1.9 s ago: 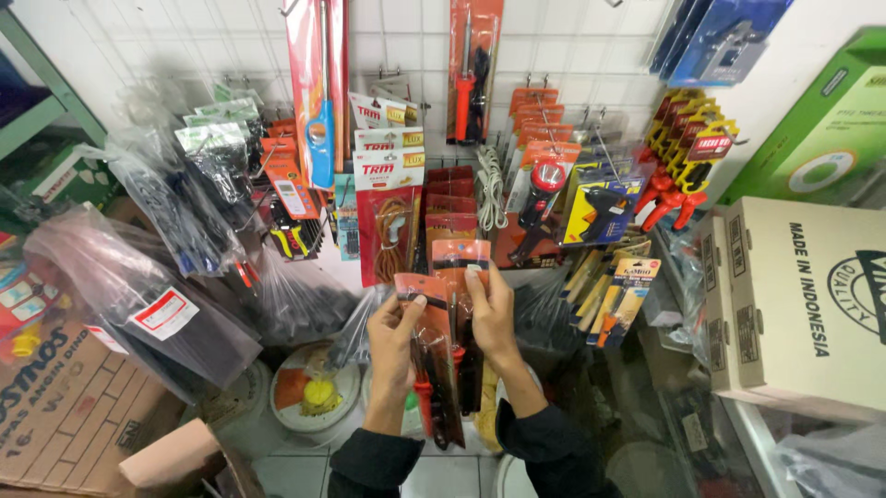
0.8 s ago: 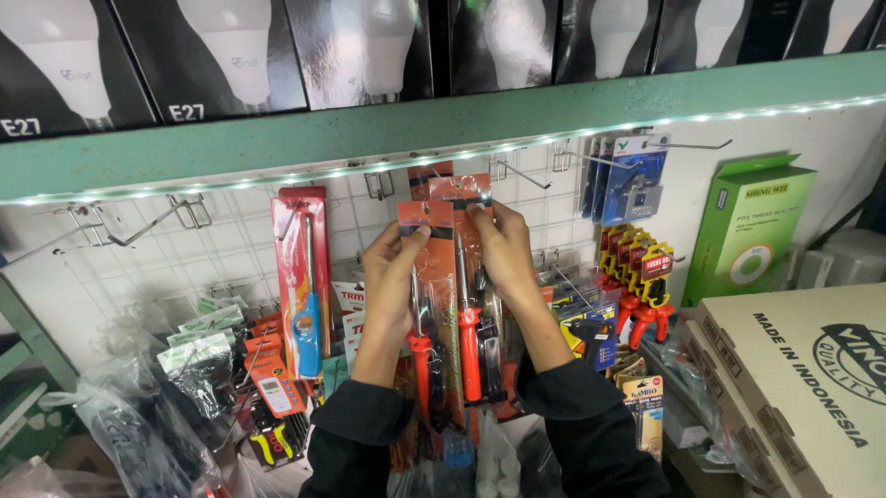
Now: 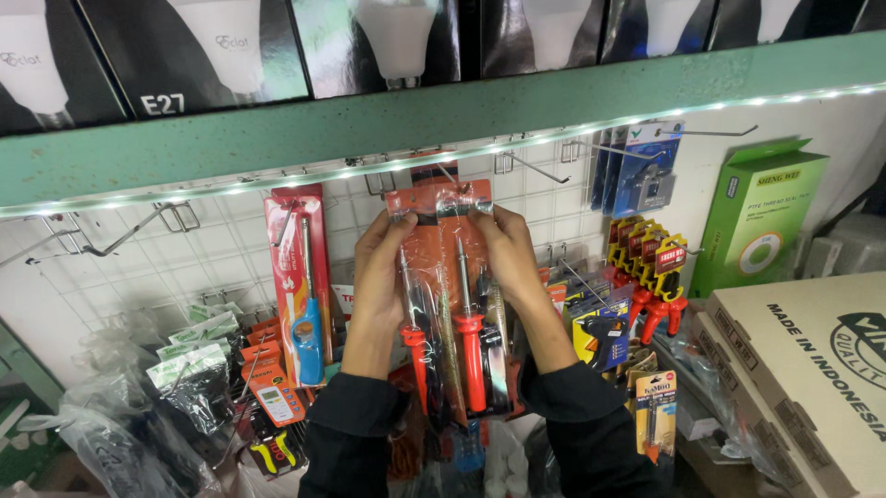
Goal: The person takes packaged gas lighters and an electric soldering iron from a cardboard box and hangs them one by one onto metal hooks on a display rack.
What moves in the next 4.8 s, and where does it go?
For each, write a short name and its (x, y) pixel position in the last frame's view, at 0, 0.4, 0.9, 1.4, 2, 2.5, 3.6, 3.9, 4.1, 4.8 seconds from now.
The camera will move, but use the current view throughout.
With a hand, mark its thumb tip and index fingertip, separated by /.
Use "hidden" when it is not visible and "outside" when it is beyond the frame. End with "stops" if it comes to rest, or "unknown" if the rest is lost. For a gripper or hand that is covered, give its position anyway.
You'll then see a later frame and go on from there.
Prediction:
soldering iron in orange blister pack: (473, 297) (465, 271) (453, 241) (440, 235) (457, 244) stops
soldering iron in orange blister pack: (425, 311) (421, 317) (420, 312) (417, 315) (454, 363) (509, 416) (504, 420) (520, 427) (533, 421) (499, 428)
left hand: (409, 219)/(416, 204) (402, 229)/(407, 217) (395, 230)/(399, 221) (391, 235)/(394, 222) (434, 287)/(435, 278) (469, 384)/(465, 357) (471, 387)/(466, 380) (463, 387)/(462, 377) (469, 391)/(458, 368) (472, 375)/(451, 356)
right hand: (475, 213)/(461, 217) (469, 207)/(464, 212) (428, 228)/(466, 184) (421, 216)/(440, 175) (470, 345)/(461, 329) (519, 421)/(499, 437) (548, 441)/(500, 448) (559, 431)/(513, 454) (576, 421)/(532, 441) (562, 459)/(523, 471)

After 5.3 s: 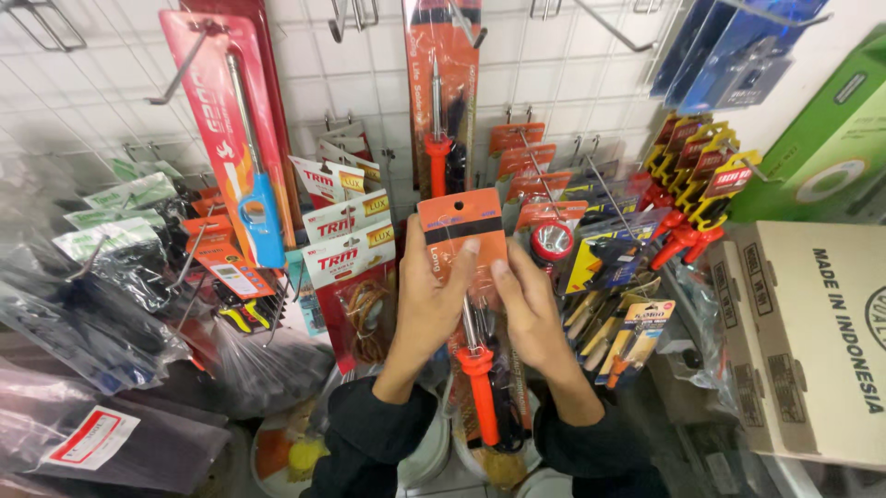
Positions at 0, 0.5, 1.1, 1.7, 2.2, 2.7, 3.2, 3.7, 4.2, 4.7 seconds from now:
soldering iron in orange blister pack: (475, 318) (476, 226) (473, 218) (448, 152) (446, 118) (442, 121) (443, 117) (443, 129) (443, 129) hidden
left hand: (471, 241)/(456, 218) (429, 66)/(440, 42) (434, 51)/(436, 4) (459, 115)/(423, 45) (439, 150)/(415, 63) (444, 167)/(413, 96) (430, 194)/(418, 129) (433, 274)/(423, 220) outside/(390, 483) outside
right hand: (496, 262)/(477, 242) (516, 85)/(479, 116) (512, 66)/(472, 83) (489, 50)/(479, 79) (454, 122)/(490, 72) (450, 141)/(483, 93) (450, 177)/(477, 121) (454, 257)/(485, 209) outside/(416, 464) outside

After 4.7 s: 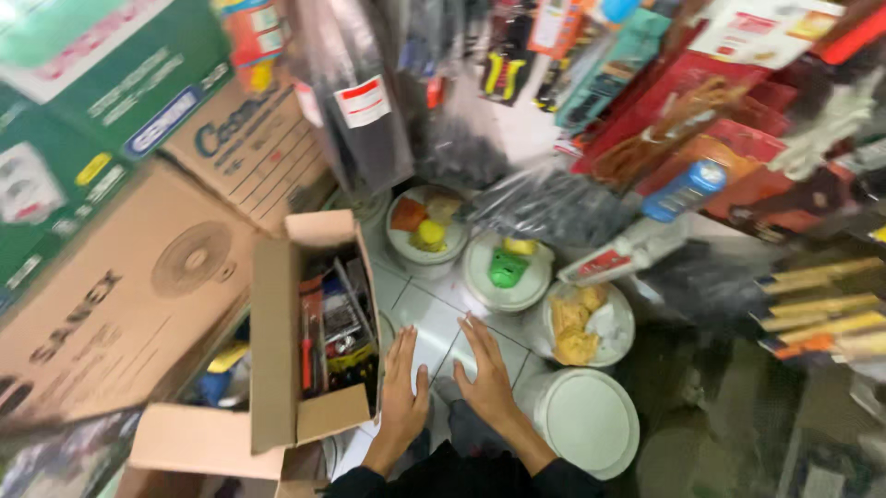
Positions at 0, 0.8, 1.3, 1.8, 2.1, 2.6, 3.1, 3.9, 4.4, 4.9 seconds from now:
soldering iron in orange blister pack: (312, 339) (312, 339) (312, 339) (311, 337) (345, 326) (357, 311) (345, 335) (351, 356) (380, 336) (361, 336)
left hand: (424, 365)/(412, 330) (322, 393)/(289, 371) (299, 368)/(294, 343) (290, 360)/(287, 339) (285, 356)/(286, 332) (333, 401)/(335, 405) (351, 437)/(347, 419) (320, 421)/(323, 407) (268, 407)/(270, 386) (326, 355)/(314, 334)
right hand: (457, 364)/(462, 323) (352, 332)/(335, 303) (343, 355)/(347, 335) (329, 349)/(331, 348) (364, 341)/(361, 339) (374, 327)/(368, 327) (364, 346)/(360, 346) (370, 374)/(365, 371) (395, 356)/(390, 354) (377, 354)/(372, 352)

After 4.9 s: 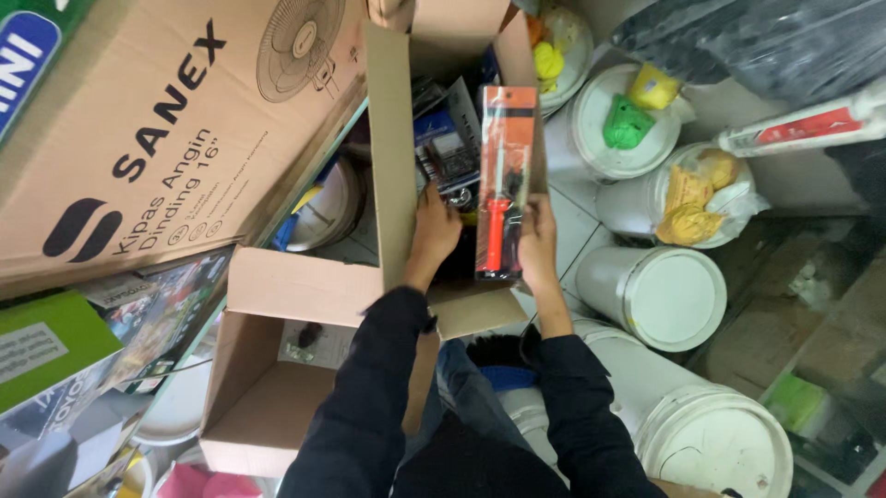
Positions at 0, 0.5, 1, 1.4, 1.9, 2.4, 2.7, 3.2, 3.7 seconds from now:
soldering iron in orange blister pack: (504, 183) (531, 178) (544, 183) (545, 186) (547, 187) (526, 194) (521, 226) (582, 287) (708, 322)
small red pack with round chrome part: (461, 201) (470, 201) (486, 215) (468, 207) (449, 159) (433, 178) (444, 213) stops
left hand: (450, 202)/(435, 174) (462, 244)/(480, 210) (461, 258)/(487, 237) (471, 213)/(453, 201) (429, 158)/(423, 156) (444, 190)/(431, 155) (496, 255)/(499, 237) (538, 297)/(551, 287) (651, 307)/(665, 301)
right hand: (527, 208)/(519, 204) (542, 208)/(537, 198) (546, 214)/(548, 206) (549, 217)/(552, 206) (551, 213)/(553, 208) (538, 219)/(535, 213) (539, 245)/(532, 239) (600, 297)/(588, 290) (697, 342)/(684, 328)

